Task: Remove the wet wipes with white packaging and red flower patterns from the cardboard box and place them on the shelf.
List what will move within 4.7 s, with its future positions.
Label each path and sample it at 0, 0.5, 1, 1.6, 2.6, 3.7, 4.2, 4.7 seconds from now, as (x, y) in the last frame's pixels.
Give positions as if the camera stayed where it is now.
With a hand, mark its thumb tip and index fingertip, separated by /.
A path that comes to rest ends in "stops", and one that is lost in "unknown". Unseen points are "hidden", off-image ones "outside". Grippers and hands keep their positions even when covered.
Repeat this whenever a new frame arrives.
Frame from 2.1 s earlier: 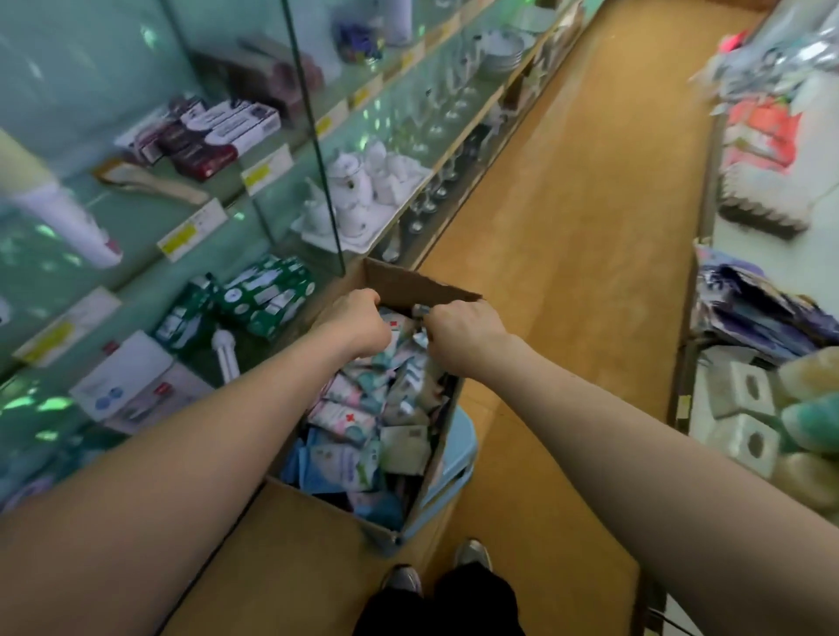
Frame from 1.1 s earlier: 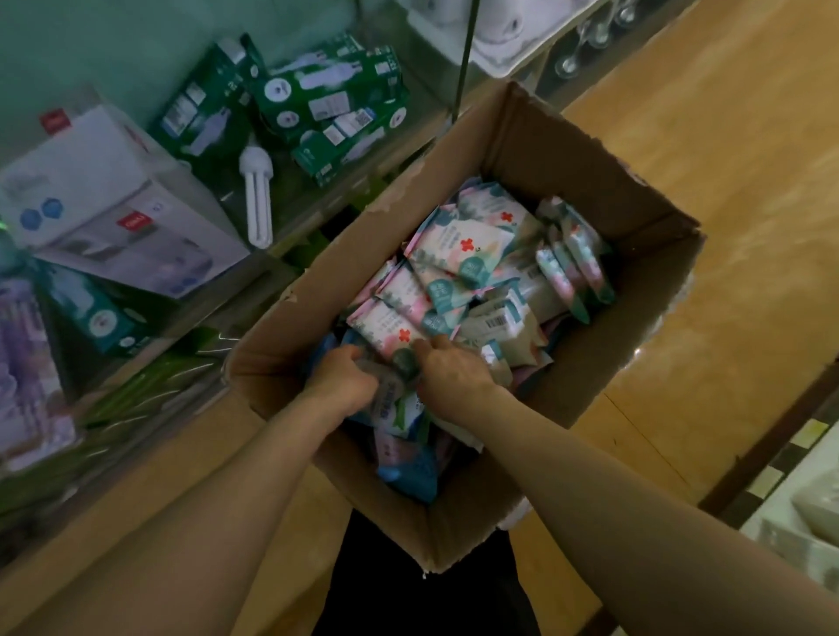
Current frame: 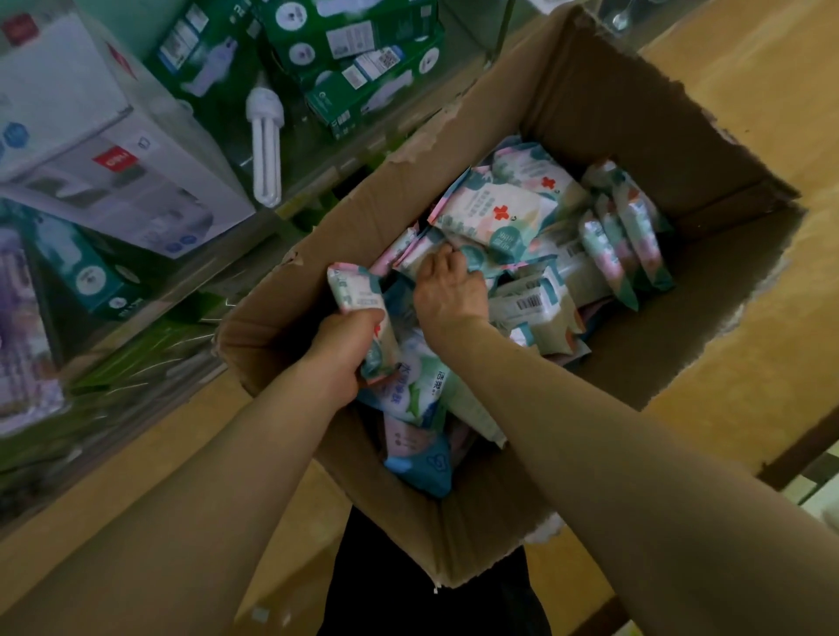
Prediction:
white wet wipes pack with red cross: (363, 315) (379, 314) (461, 246) outside hidden hidden hidden hidden
white wet wipes pack with red cross: (430, 256) (420, 274) (700, 227) hidden hidden hidden hidden hidden
left hand: (382, 315)/(378, 314) (397, 313)/(397, 307) (522, 256)/(512, 252) unknown
right hand: (433, 288)/(435, 244) (453, 279)/(445, 268) (746, 206)/(732, 269) unknown

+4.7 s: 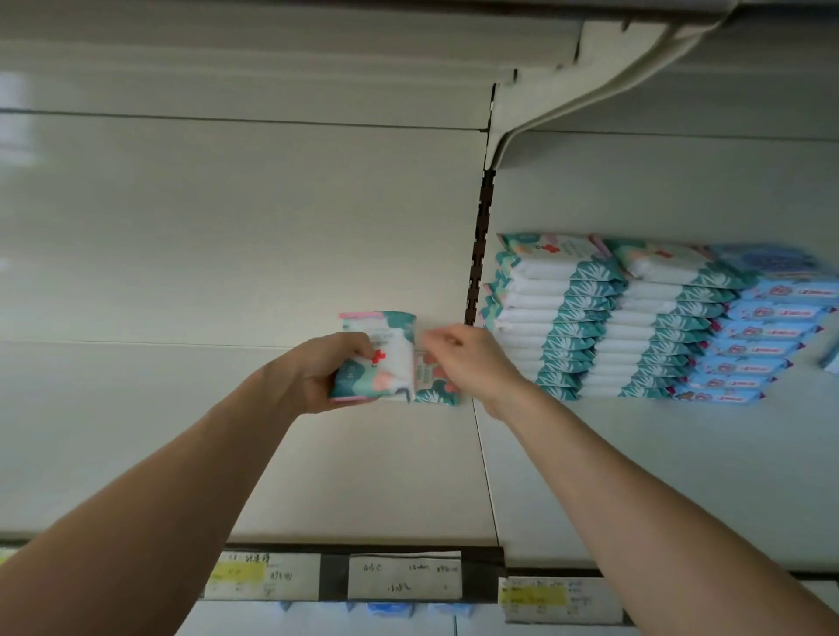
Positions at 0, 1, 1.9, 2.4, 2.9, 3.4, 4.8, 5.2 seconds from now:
white wet wipes pack with red cross: (376, 357) (425, 358) (422, 359) (434, 367) stops
left hand: (376, 366)/(389, 357) (403, 374)/(396, 366) (389, 384)/(399, 330) (296, 407)/(305, 360) (87, 612)/(66, 533) unknown
right hand: (424, 334)/(424, 342) (467, 376)/(460, 351) (467, 372)/(454, 339) (354, 379)/(345, 364) (163, 540)/(157, 528) unknown

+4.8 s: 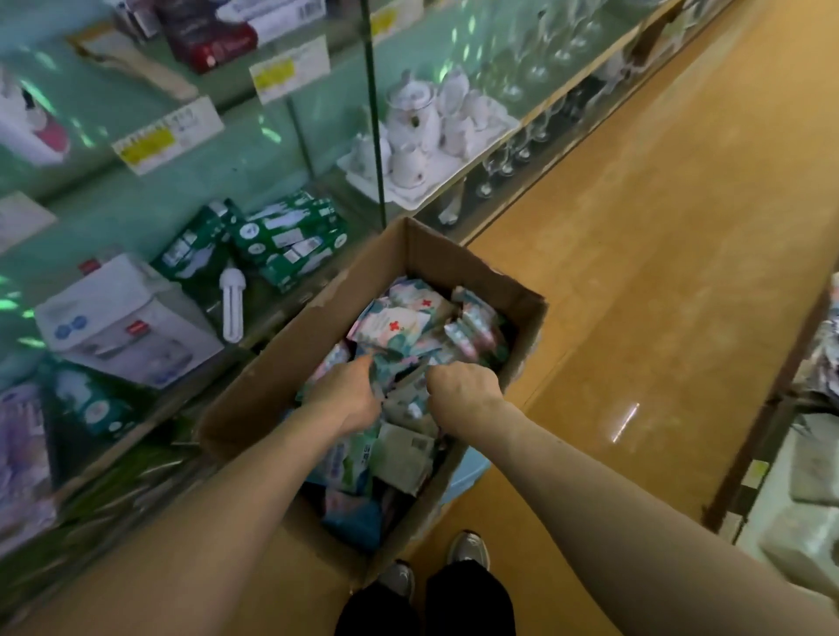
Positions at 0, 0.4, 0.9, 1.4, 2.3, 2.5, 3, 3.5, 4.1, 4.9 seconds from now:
white wet wipes pack with red cross: hidden (367, 401) (360, 424) (354, 426) outside outside hidden hidden hidden hidden
white wet wipes pack with red cross: (413, 397) (413, 397) (413, 397) (406, 402) outside hidden hidden hidden hidden hidden
left hand: (378, 395)/(372, 364) (372, 420)/(365, 409) (371, 400)/(384, 408) (373, 408)/(376, 420) outside unknown
right hand: (441, 387)/(437, 388) (416, 407)/(418, 401) (360, 407)/(365, 401) (417, 393)/(424, 384) unknown

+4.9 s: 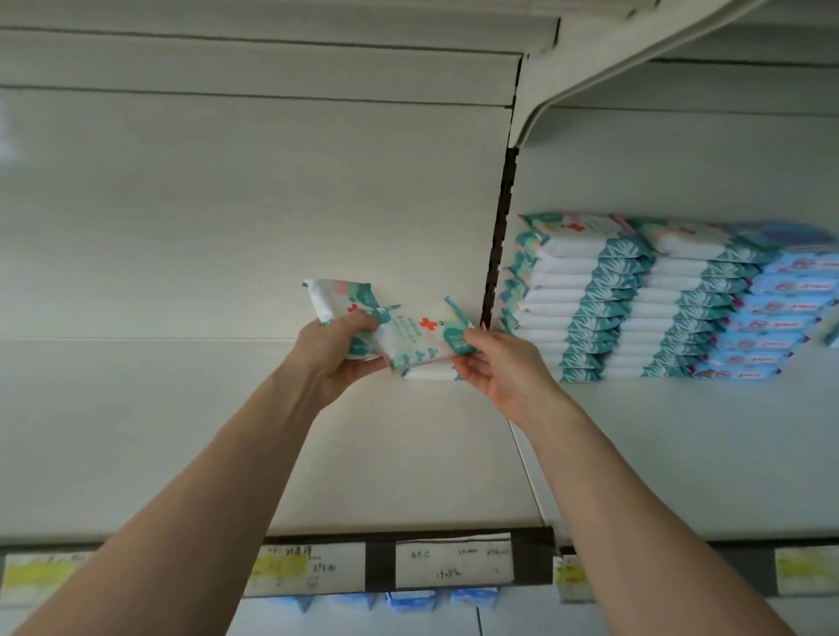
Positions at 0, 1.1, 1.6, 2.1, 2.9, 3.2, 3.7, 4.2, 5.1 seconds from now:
white wet wipes pack with red cross: (343, 309) (366, 301) (359, 299) (388, 304) (422, 297) (424, 301) (437, 315) (444, 324) (441, 324)
white wet wipes pack with red cross: (422, 336) (425, 356) (436, 333) (446, 337) (441, 357) stops
left hand: (379, 327)/(377, 319) (391, 310)/(391, 307) (385, 309)/(373, 295) (397, 330)/(394, 306) (405, 305)/(417, 306) (406, 311)/(392, 297) (404, 311)/(402, 342) (414, 334)/(410, 305) (412, 352)/(421, 311)
right hand: (458, 336)/(457, 336) (444, 318)/(427, 330) (447, 343)/(444, 320) (477, 342)/(468, 315) (438, 325)/(434, 309) (440, 316)/(456, 298) (474, 323)/(460, 317) (492, 329)/(480, 311) (464, 340)/(461, 314)

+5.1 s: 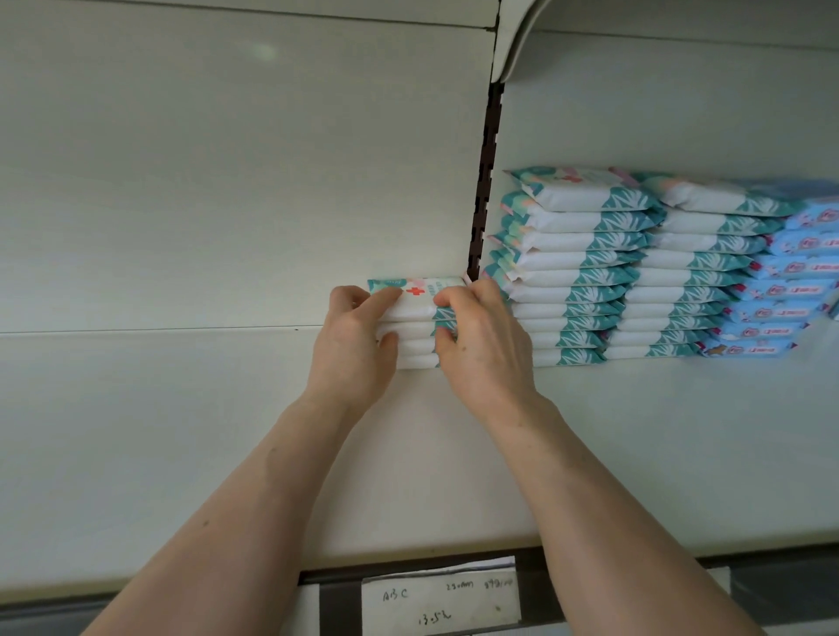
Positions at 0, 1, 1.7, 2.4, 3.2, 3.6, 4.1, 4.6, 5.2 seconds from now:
left hand: (384, 334)/(393, 286) (258, 362)/(257, 318) unknown
right hand: (445, 317)/(441, 286) (333, 320)/(325, 323) outside unknown

